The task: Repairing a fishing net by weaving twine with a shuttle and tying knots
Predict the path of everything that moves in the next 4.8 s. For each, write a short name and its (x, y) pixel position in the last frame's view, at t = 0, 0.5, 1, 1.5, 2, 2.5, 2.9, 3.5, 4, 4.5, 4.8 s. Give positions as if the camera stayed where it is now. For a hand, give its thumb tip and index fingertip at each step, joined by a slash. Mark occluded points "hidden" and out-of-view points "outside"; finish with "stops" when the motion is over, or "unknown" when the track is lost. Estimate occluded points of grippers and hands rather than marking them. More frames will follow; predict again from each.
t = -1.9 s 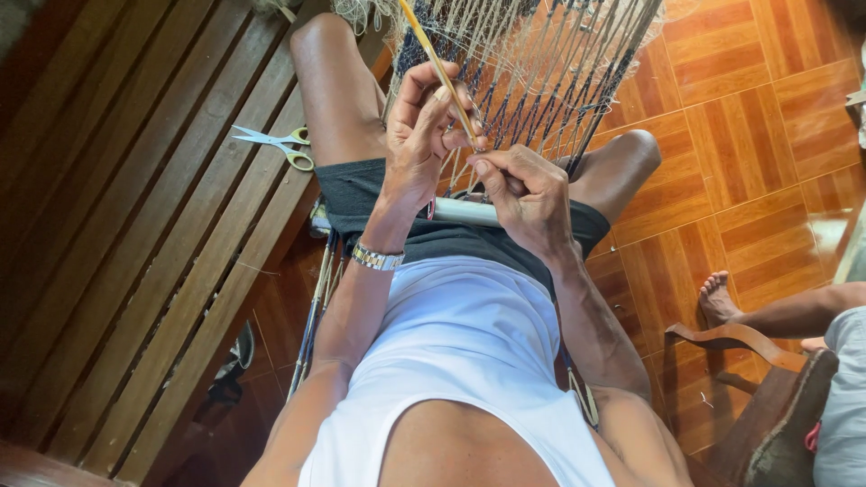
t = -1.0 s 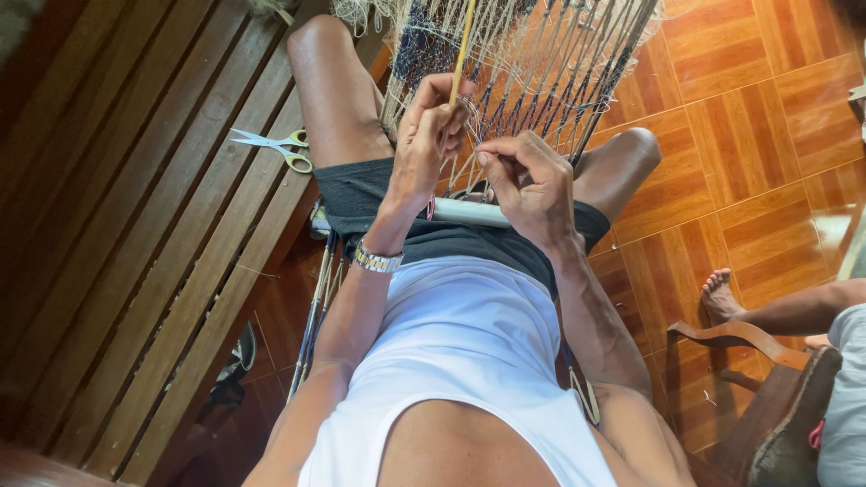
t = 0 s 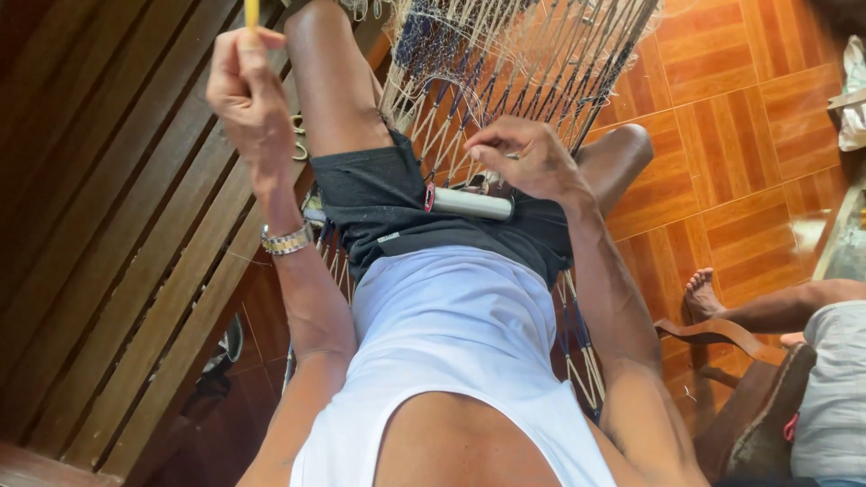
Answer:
yellow netting shuttle: (253, 30) (364, 35) (450, 74) (239, 46) hidden hidden hidden hidden hidden hidden hidden
spool of white line with red end: (470, 203) (468, 203) (466, 204) (465, 204) (453, 195) (465, 201) (482, 208) (463, 198) (464, 197) (453, 201) (449, 194)
left hand: (255, 44)/(283, 48) (357, 62)/(384, 62) (437, 98)/(459, 112) (224, 76)/(280, 101) unknown
right hand: (475, 154)/(468, 151) (440, 143)/(429, 143) unknown

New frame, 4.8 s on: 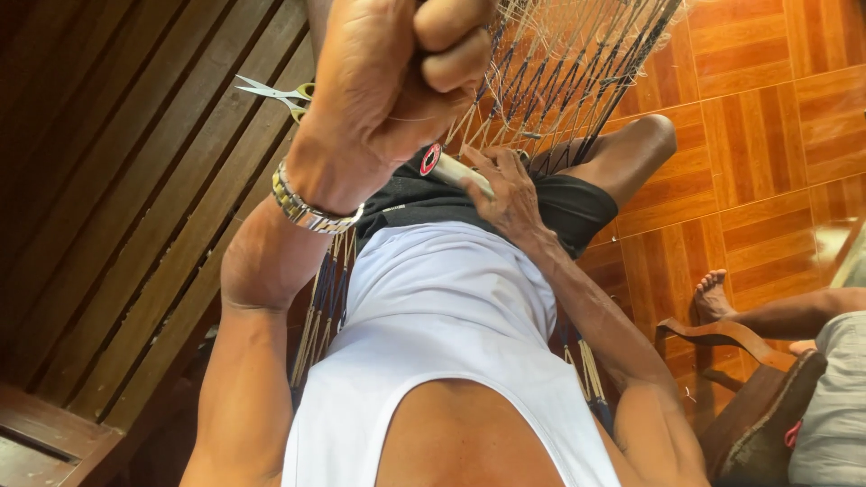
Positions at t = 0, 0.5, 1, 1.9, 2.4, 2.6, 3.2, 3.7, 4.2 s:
yellow netting shuttle: hidden hidden (502, 11) (523, 68) (533, 96) (472, 91) (322, 21) outside outside
left hand: outside outside (482, 25)/(486, 74) unknown
right hand: (463, 181)/(466, 150) (434, 180)/(429, 177) (540, 131)/(549, 80) (728, 158)/(776, 109) (527, 120)/(569, 24) (535, 33)/(523, 49) outside outside outside

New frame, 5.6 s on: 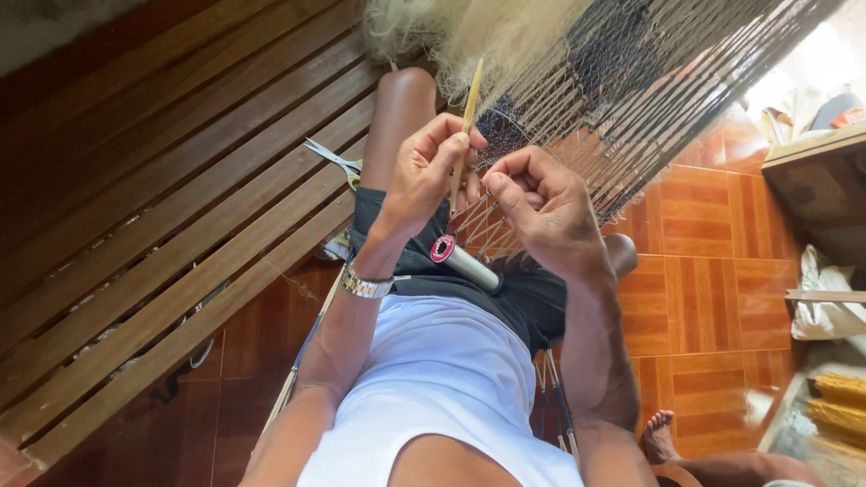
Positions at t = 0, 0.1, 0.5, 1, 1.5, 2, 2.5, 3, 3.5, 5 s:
yellow netting shuttle: (465, 133) (470, 138) (498, 155) (520, 170) (530, 176) (532, 177) (508, 161) (468, 156) (495, 197) (540, 180)
left hand: (466, 136)/(484, 139) (469, 141)/(487, 143) (500, 160)/(520, 136) (517, 176)/(538, 179) (533, 174)/(550, 184) (535, 171)/(548, 192) (501, 157)/(519, 182) (464, 165)/(483, 177) (488, 206)/(504, 208) (537, 183)/(531, 189)
right hand: (492, 185)/(487, 185) (494, 187)/(490, 187) (540, 169)/(533, 161) (555, 165)/(556, 159) (549, 156)/(551, 152) (553, 159)/(557, 150) (563, 177)/(565, 173) (550, 206)/(568, 199) (502, 241)/(500, 238) (559, 161)/(565, 165)

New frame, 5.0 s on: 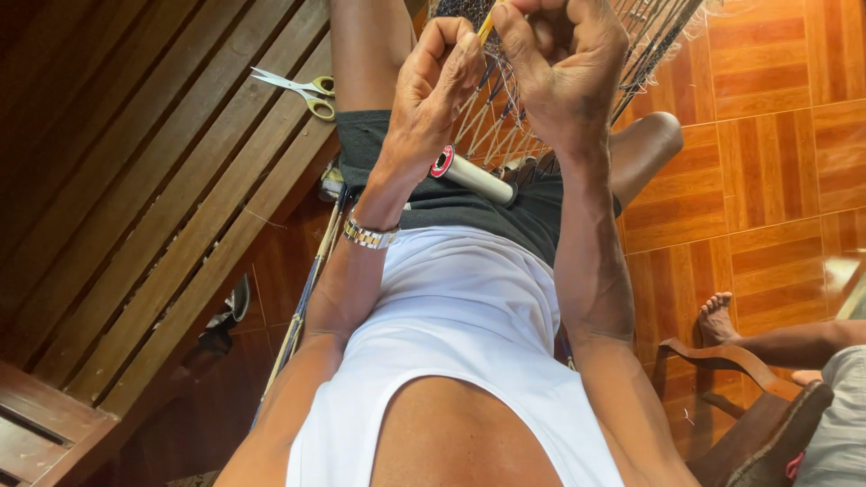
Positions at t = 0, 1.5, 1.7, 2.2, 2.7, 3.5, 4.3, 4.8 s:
yellow netting shuttle: (478, 41) (468, 33) (488, 48) (505, 60) (419, 10) (486, 50) (385, 36) (412, 13)
left hand: (470, 45)/(472, 58) (462, 35)/(489, 35) (480, 49)/(507, 64) (497, 62)/(521, 83) (413, 21)/(447, 42) (480, 51)/(503, 80) (365, 14)/(384, 2) (412, 19)/(439, 24)
right hand: (500, 7)/(510, 12) (503, 61)/(506, 60) (517, 39)/(524, 46) (531, 33)/(541, 48) (497, 86)/(501, 90) (507, 18)/(514, 29) (436, 135)/(432, 135) (478, 114)/(475, 116)

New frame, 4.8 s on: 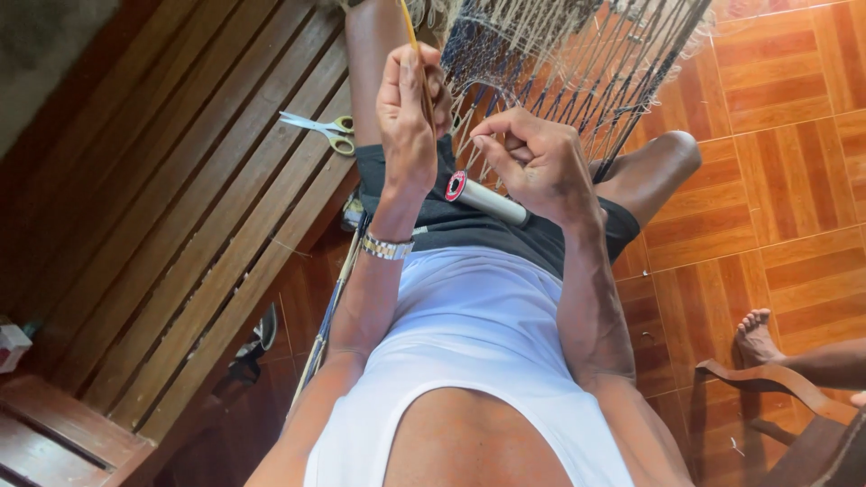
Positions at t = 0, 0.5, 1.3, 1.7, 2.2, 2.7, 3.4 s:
yellow netting shuttle: (415, 54) (505, 90) (443, 57) (409, 85) (424, 88) (419, 90) (416, 88)
left hand: (415, 59)/(439, 62) (495, 91)/(514, 114) (436, 67)/(461, 72) (384, 59)/(405, 56) (408, 58)/(433, 59) (393, 58)/(402, 57) (389, 57)/(398, 54)
right hand: (480, 138)/(477, 139) (521, 81)/(523, 77) (486, 118)/(488, 122) (454, 158)/(452, 159) (491, 129)/(490, 132) (465, 159)/(467, 162) (472, 162)/(474, 164)

